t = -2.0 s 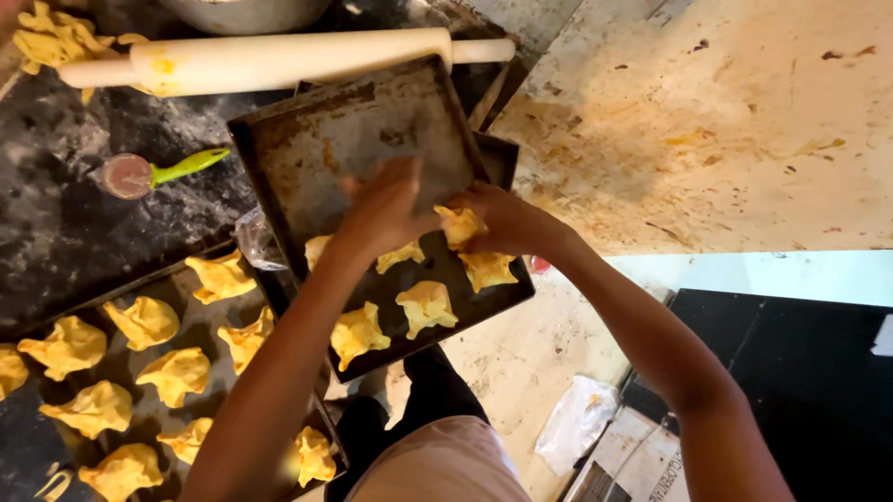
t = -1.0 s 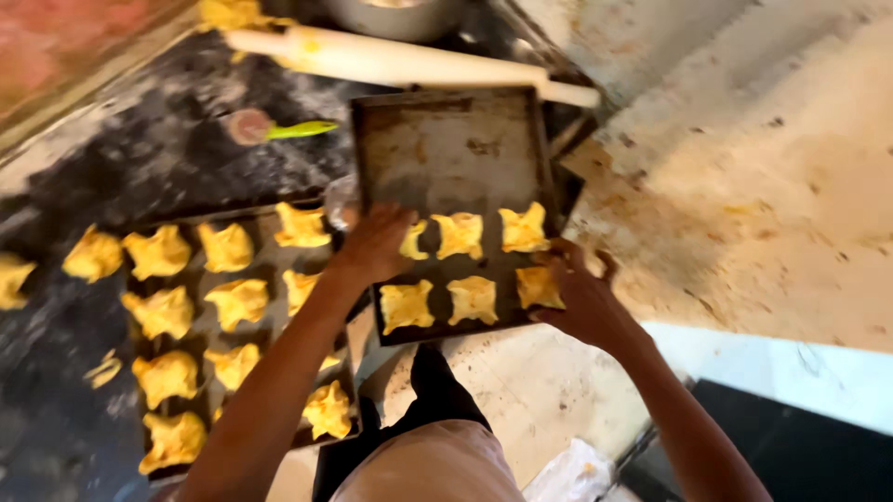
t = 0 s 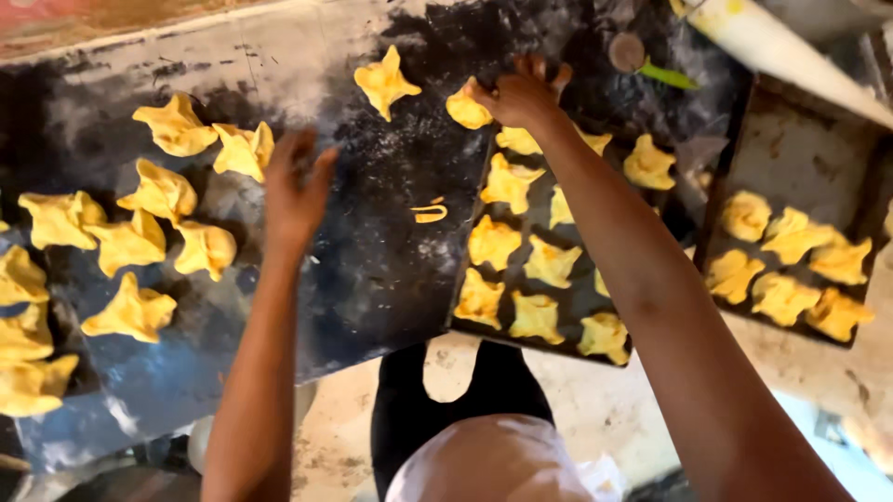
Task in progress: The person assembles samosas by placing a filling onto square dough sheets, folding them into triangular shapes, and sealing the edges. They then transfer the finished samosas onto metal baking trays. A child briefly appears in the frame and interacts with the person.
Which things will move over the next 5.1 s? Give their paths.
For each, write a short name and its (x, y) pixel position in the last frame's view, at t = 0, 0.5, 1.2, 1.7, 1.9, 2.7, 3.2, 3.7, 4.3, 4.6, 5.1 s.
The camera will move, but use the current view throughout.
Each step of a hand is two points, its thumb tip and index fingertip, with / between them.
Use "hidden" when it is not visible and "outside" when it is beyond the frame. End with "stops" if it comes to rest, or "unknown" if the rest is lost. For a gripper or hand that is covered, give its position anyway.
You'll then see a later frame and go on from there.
yellow folded samosa: (470, 107) (506, 161) (782, 187) (804, 169) stops
yellow folded samosa: (385, 81) (406, 93) (770, 167) (763, 149) stops
yellow folded samosa: (130, 311) (130, 311) hidden hidden hidden (158, 289) (330, 253) (764, 101) (774, 84) stops
yellow folded samosa: (205, 248) (205, 248) hidden hidden hidden (201, 239) (528, 228) (834, 116) (826, 114) stops
yellow folded samosa: (31, 383) (31, 383) (31, 383) (31, 383) (31, 383) (31, 383) hidden hidden hidden hidden (65, 349)
yellow folded samosa: (128, 241) (128, 241) (128, 241) (128, 241) (128, 241) (128, 241) (128, 241) (128, 241) (128, 241) (128, 241) (137, 223)
left hand: (326, 153)/(307, 142) (405, 109)/(391, 67) (742, 181)/(735, 145) (720, 154)/(725, 127) (715, 170)/(734, 121) (166, 294)/(133, 286) (335, 260)/(334, 228) (770, 115)/(766, 83) (754, 91)/(769, 48) (562, 186)/(553, 142) (51, 352)/(17, 353)
right hand: (468, 96)/(494, 90) (514, 172)/(526, 158) (775, 204)/(782, 165) (774, 182)/(801, 131) (727, 187)/(749, 130) (204, 248)/(226, 204) (525, 243)/(517, 195) (813, 124)/(811, 105) (834, 111)/(867, 82) (712, 147)/(713, 122) (144, 234)/(187, 231)

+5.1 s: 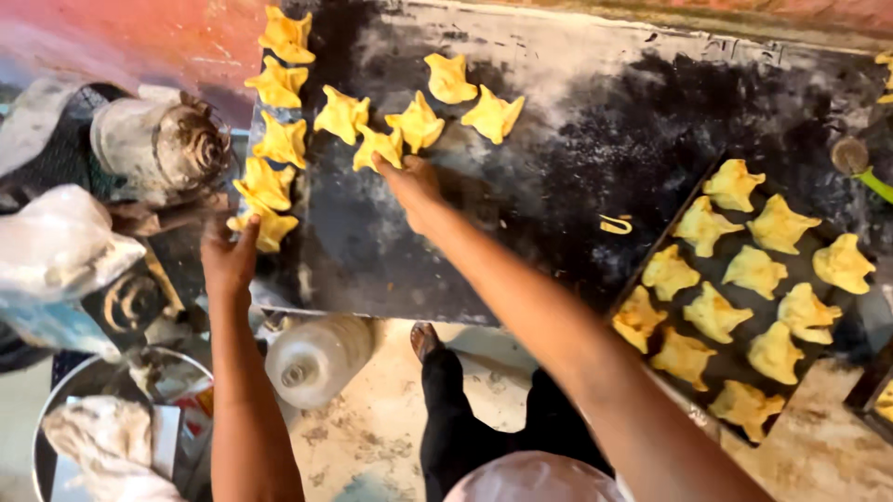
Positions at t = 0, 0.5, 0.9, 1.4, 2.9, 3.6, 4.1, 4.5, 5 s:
yellow folded samosa: (265, 226) (294, 252) (605, 220) outside outside stops
yellow folded samosa: (378, 148) (390, 198) (873, 327) outside stops
left hand: (263, 222)/(236, 213) (302, 260)/(293, 234) (601, 234)/(603, 206) outside (551, 331)/(527, 307) (556, 391)/(532, 362) outside/(401, 500) outside outside
right hand: (376, 159)/(396, 171) (394, 199)/(407, 184) (863, 326)/(850, 299) outside outside outside (585, 451)/(561, 422) outside outside

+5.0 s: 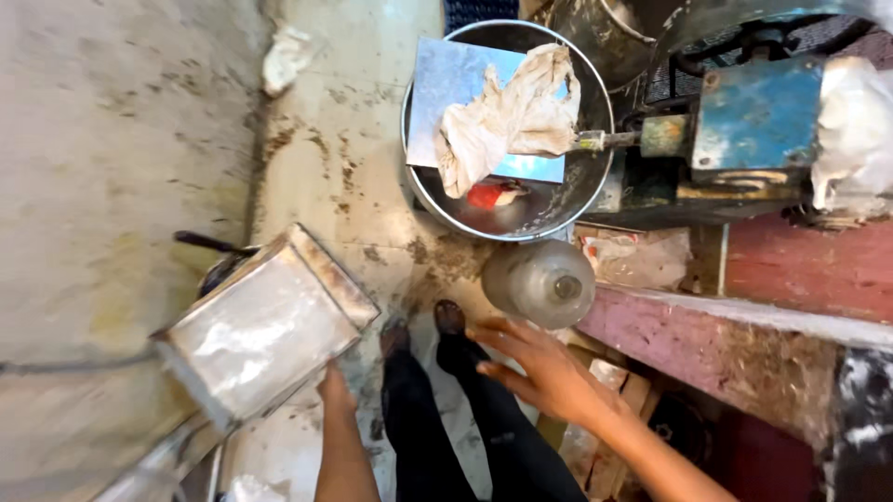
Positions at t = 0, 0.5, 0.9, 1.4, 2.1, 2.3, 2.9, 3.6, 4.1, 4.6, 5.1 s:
shiny metal baking tray: (262, 332) (259, 334) (406, 181) (614, 361) outside stops
left hand: (333, 348)/(336, 364) (282, 372)/(234, 383) (469, 191)/(475, 141) (636, 410)/(664, 373) outside/(892, 496) outside outside outside outside outside outside
right hand: (486, 378)/(474, 338) (520, 394)/(519, 361) outside/(625, 481) outside outside outside outside outside outside outside outside

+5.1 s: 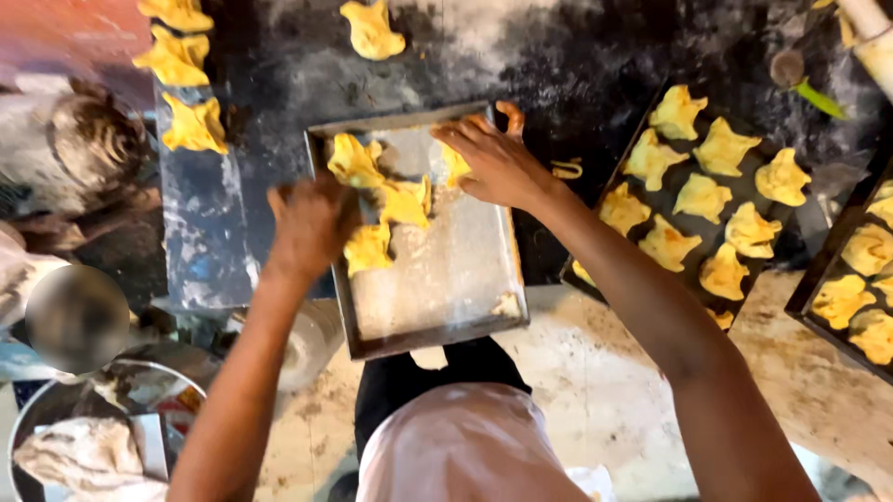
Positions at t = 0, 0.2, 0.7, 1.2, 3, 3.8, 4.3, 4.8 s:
yellow folded samosa: (452, 160) (469, 149) stops
yellow folded samosa: (406, 202) (399, 204) (405, 181) (414, 181) stops
yellow folded samosa: (194, 124) (194, 124) (194, 124) (209, 122) (385, 310) stops
yellow folded samosa: (373, 29) (373, 29) (373, 29) (354, 44) hidden (479, 224) (479, 224) hidden
yellow folded samosa: (173, 57) (173, 57) (173, 57) (173, 57) (199, 59) (433, 255) (430, 241) (430, 241)
yellow folded samosa: (176, 13) (176, 13) (176, 13) (176, 13) hidden (474, 294) (488, 289) (488, 289)
left hand: (358, 217)/(355, 187) (350, 171)/(364, 132) (341, 187)/(348, 147) (228, 127)/(182, 87) (202, 55)/(168, 46) (428, 271)/(429, 233) (386, 255)/(376, 195) (380, 305)/(369, 248)
right hand: (457, 185)/(433, 128) (410, 231)/(384, 167) (393, 179)/(381, 113) (344, 60)/(368, 19) unknown

